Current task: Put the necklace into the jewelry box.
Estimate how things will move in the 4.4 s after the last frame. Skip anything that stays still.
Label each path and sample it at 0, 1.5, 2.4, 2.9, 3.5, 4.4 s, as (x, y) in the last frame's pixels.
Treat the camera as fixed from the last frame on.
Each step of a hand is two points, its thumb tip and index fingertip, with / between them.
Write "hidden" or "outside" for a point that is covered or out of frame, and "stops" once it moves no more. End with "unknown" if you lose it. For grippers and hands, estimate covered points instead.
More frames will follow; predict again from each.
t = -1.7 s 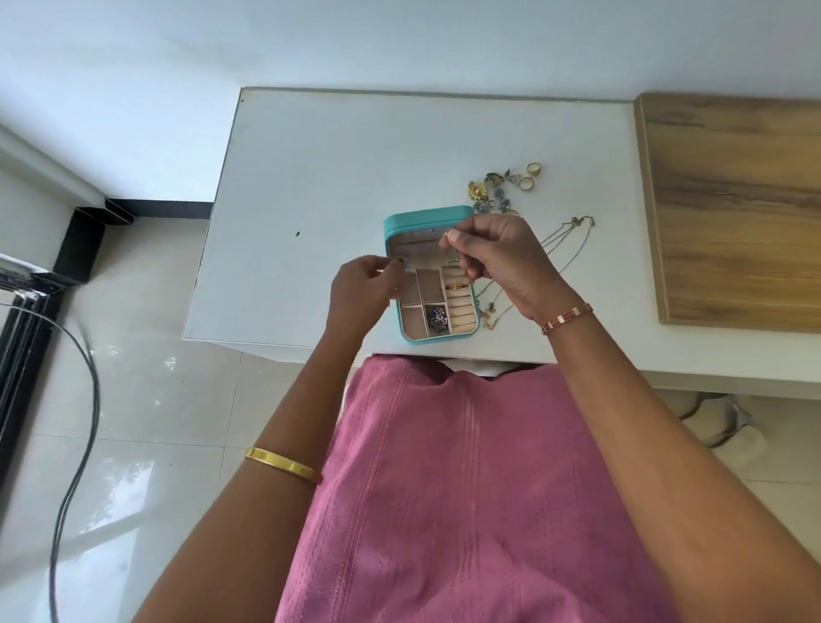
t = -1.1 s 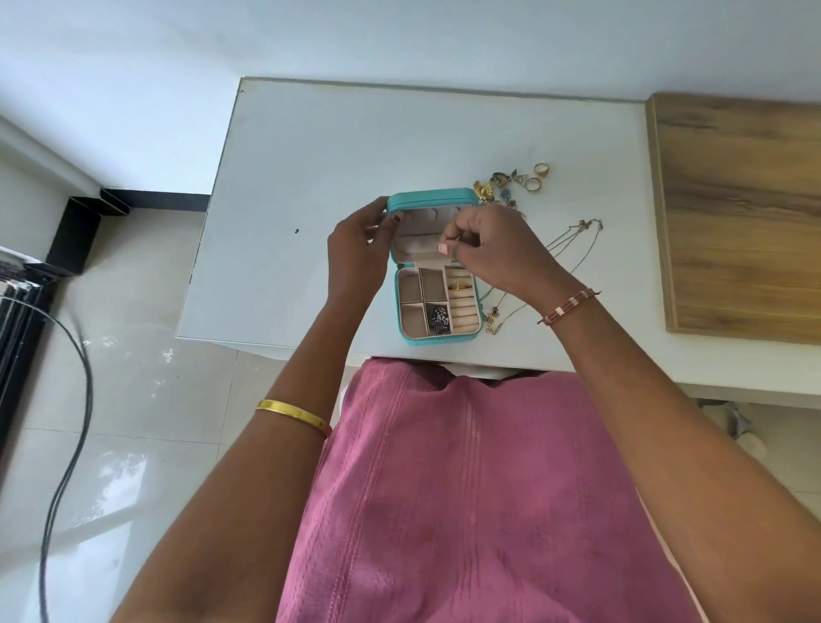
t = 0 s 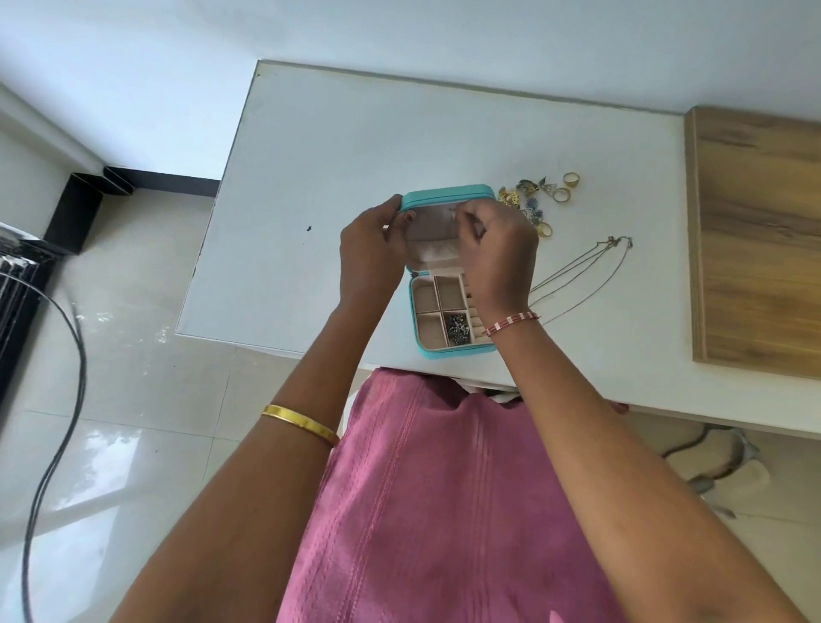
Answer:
teal jewelry box: (449, 271) (453, 272) (462, 278) stops
gold pendant necklace: hidden hidden (481, 241) (507, 234) (469, 232) (463, 236)
left hand: (404, 216)/(405, 200) (409, 223)/(411, 216) (417, 215)/(408, 206) (413, 224)/(402, 222) (436, 205)/(452, 208) (439, 218)/(459, 226)
right hand: (459, 210)/(457, 215) (453, 207)/(457, 209) (463, 226)/(460, 224) (493, 216)/(475, 209) (460, 227)/(448, 217) (468, 232)/(467, 234)

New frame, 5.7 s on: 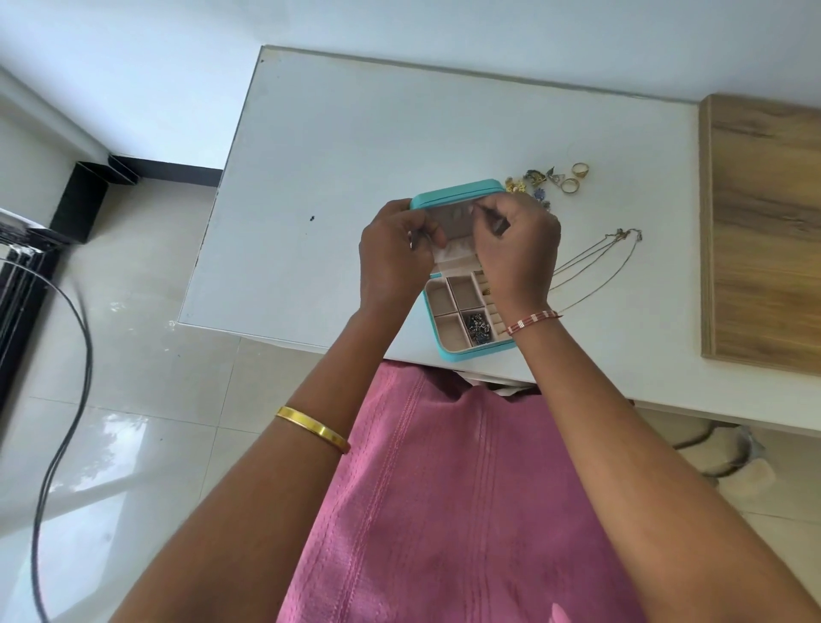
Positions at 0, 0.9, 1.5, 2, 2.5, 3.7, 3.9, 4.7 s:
teal jewelry box: (463, 270) (465, 266) (473, 266) (475, 268) (475, 272) (474, 274) (476, 274) (479, 281)
gold pendant necklace: (470, 221) hidden hidden (489, 244) hidden (494, 261) stops
left hand: (413, 247)/(443, 243) (423, 248)/(444, 242) (427, 253)/(449, 249) (428, 255)/(448, 250) (435, 252)/(458, 243) (421, 244)/(452, 235) (423, 245)/(454, 240) (438, 246)/(462, 232)
right hand: (479, 205)/(475, 209) (490, 202)/(485, 205) (501, 204)/(496, 206) (505, 205)/(501, 213) (514, 204)/(505, 215) (518, 264)/(499, 242) (533, 265)/(516, 248) (516, 265)/(519, 252)

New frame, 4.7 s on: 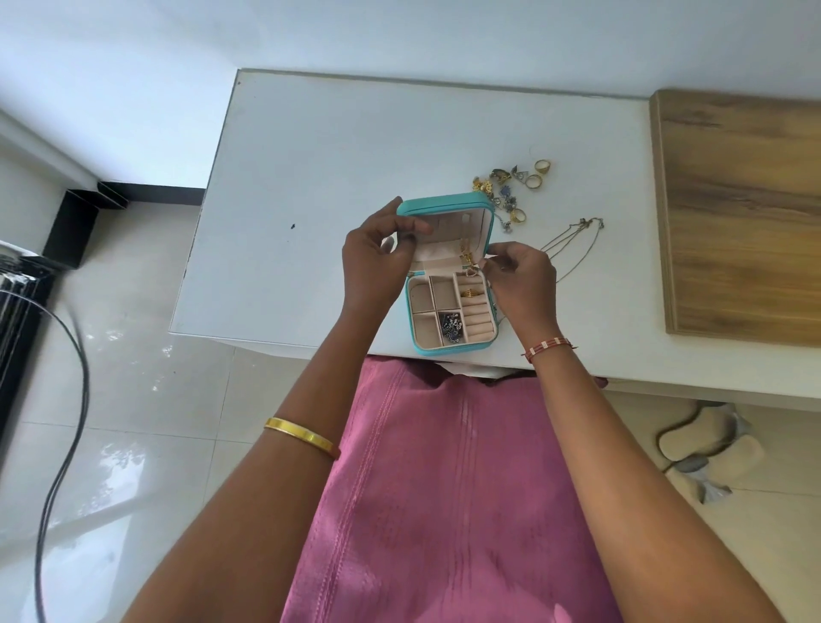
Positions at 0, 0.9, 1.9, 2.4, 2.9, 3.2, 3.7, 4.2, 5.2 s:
thin chain necklace: (575, 266) (575, 266) (541, 305) (619, 268) (642, 280) (600, 275) (597, 287) (479, 337) (534, 357)
left hand: (408, 243)/(428, 227) (439, 266)/(466, 251) (498, 273)/(518, 260) (549, 268)/(565, 242) (526, 227)/(552, 249) (447, 179)/(450, 241) (394, 229)/(408, 246) (408, 235)/(423, 220) (487, 275)/(486, 277)
right hand: (484, 257)/(488, 245) (552, 265)/(550, 256) (542, 289)/(536, 293) (603, 233)/(588, 244) (607, 214)/(616, 222) (582, 246)/(585, 267) (666, 239)/(664, 278) (501, 323)/(487, 320) (499, 305)/(493, 310)

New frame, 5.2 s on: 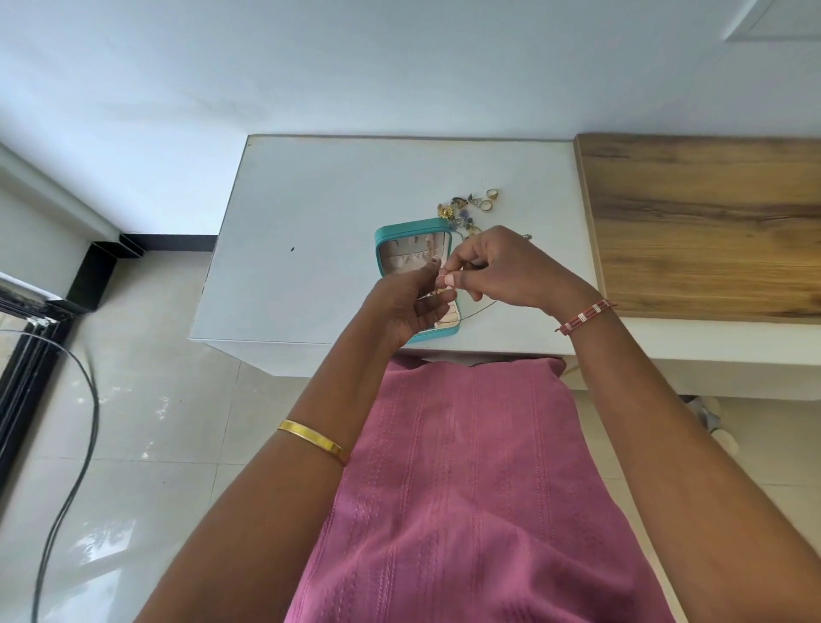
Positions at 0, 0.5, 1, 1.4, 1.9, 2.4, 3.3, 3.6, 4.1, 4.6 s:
thin chain necklace: (459, 293) (457, 283) (443, 288) (449, 293) (466, 257) (450, 263) (437, 256) (444, 263) (430, 265) (447, 272)
left hand: (441, 262)/(442, 267) (444, 274)/(454, 265) (441, 287)/(454, 272) (430, 289)/(444, 287) (419, 238)/(433, 249) (416, 234)/(426, 233) (453, 245)/(460, 256) (431, 232)/(435, 245) (425, 244)/(427, 254) (398, 220)/(403, 242)
right hand: (446, 276)/(443, 283) (453, 261)/(448, 263) (450, 300)/(426, 274) (456, 286)/(457, 287) (477, 263)/(478, 263) (460, 285)/(456, 284) (444, 250)/(443, 249) (455, 250)/(443, 253) (433, 259)/(435, 259) (451, 232)/(453, 232)

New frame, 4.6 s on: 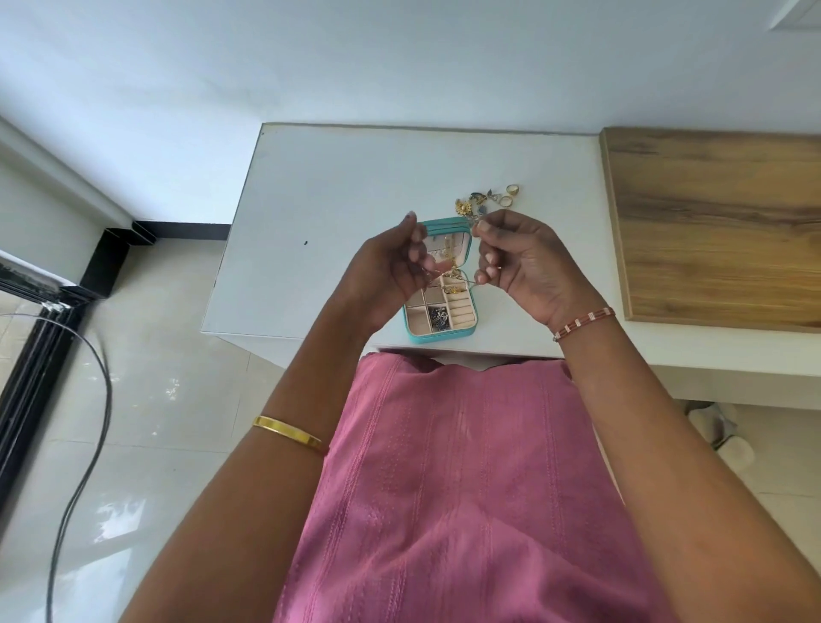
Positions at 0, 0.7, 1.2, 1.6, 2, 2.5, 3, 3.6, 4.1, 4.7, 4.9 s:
thin chain necklace: (467, 274) (478, 230) (441, 248) (442, 265) (434, 259) (421, 255) (424, 257) (424, 252) hidden hidden hidden
left hand: (418, 218)/(423, 241) (445, 225)/(441, 244) (418, 259)/(430, 269) (394, 253)/(385, 241) (396, 243)/(405, 228) (397, 240)/(405, 235) (394, 240)/(399, 231) (395, 240)/(398, 235) (396, 239)/(399, 235) (399, 248)/(407, 244) (398, 248)/(406, 248)
right hand: (473, 232)/(476, 232) (506, 195)/(514, 211) (456, 245)/(453, 250) (438, 257)/(434, 263) (433, 251)/(430, 258) (426, 239)/(427, 245) (426, 231)/(429, 245) (425, 233)/(426, 235) (423, 230)/(423, 231) (424, 230)/(426, 238) (429, 228)/(429, 232)

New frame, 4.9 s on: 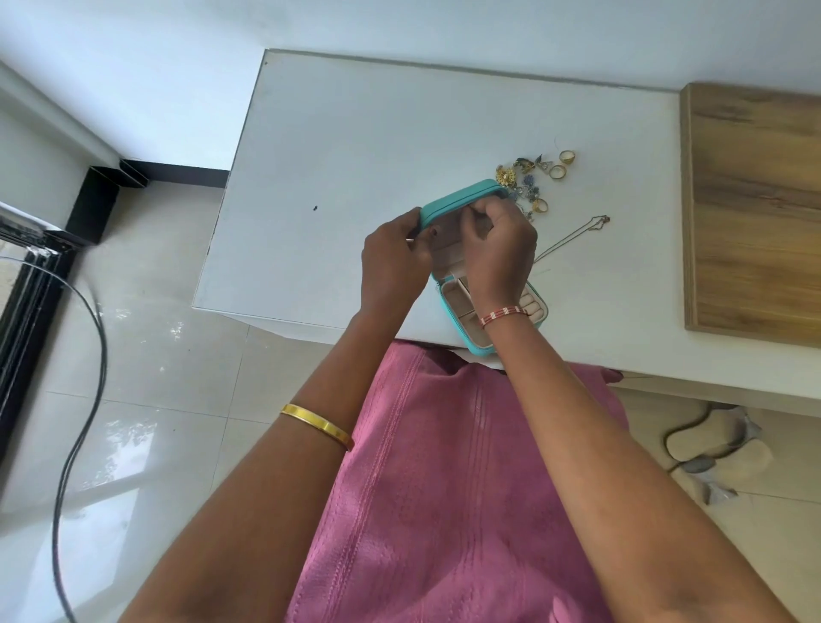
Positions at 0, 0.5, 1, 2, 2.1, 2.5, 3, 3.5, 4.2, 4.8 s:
teal jewelry box: (473, 267) (473, 271) (472, 273) (461, 257) (461, 257) (457, 257) (465, 261) (475, 264) (478, 263) (482, 261)
thin chain necklace: hidden hidden (476, 252) (482, 266) (483, 265) (483, 260) (474, 257) (489, 251) stops
left hand: (429, 229)/(438, 228) (429, 234)/(436, 230) (432, 230)/(435, 220) (414, 210)/(417, 202) (412, 209)/(416, 201) (408, 207)/(410, 200) (418, 209)/(421, 202) (428, 211)/(427, 204) (431, 208)/(430, 202) (435, 205)/(432, 197)
right hand: (470, 206)/(469, 211) (476, 208)/(473, 211) (484, 231)/(479, 233) (475, 257)/(480, 256) (476, 257)/(478, 255) (478, 240)/(479, 256) (466, 246)/(469, 244) (468, 223)/(473, 247) (479, 230)/(475, 241) (485, 217)/(479, 216)

